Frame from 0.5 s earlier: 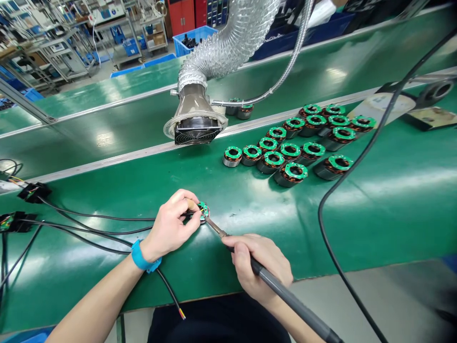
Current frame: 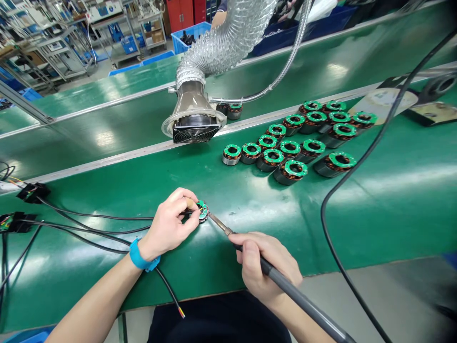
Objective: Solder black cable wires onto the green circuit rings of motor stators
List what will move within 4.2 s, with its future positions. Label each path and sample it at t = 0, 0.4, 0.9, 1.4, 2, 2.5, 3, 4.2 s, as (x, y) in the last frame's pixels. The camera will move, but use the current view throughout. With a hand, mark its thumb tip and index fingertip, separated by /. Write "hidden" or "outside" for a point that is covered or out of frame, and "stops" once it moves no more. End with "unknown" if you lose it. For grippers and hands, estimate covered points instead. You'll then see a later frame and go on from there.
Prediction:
soldering iron: (278, 278) (284, 263) (281, 258) (279, 260) (286, 260) (286, 259) (276, 254) (288, 260)
black cable with connector box: (107, 217) (108, 217) (104, 209) (105, 206) (107, 206) stops
right hand: (246, 237)/(232, 240) (249, 228)/(233, 232) (243, 223)/(228, 228) (246, 226)/(229, 233) (254, 226)/(237, 230) (252, 225)/(235, 230) (246, 223)/(228, 227) (255, 226)/(237, 230)

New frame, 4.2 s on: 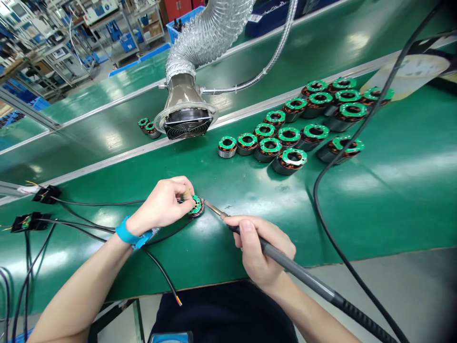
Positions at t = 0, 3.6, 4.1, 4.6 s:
soldering iron: (273, 252) (263, 171) (290, 204) (229, 215)
motor stator with green ring: (196, 206) hidden (64, 152) (64, 152)
black cable with connector box: (104, 204) hidden (34, 186) (34, 186)
motor stator with green ring: (152, 131) hidden (196, 198) (196, 206)
motor stator with green ring: (144, 125) hidden (196, 174) (200, 175)
black cable with connector box: (96, 227) (96, 227) (96, 227) (75, 278)
right hand: (243, 219)/(225, 224) (261, 159)/(253, 144) (266, 187)/(265, 168) (202, 207)/(201, 181)

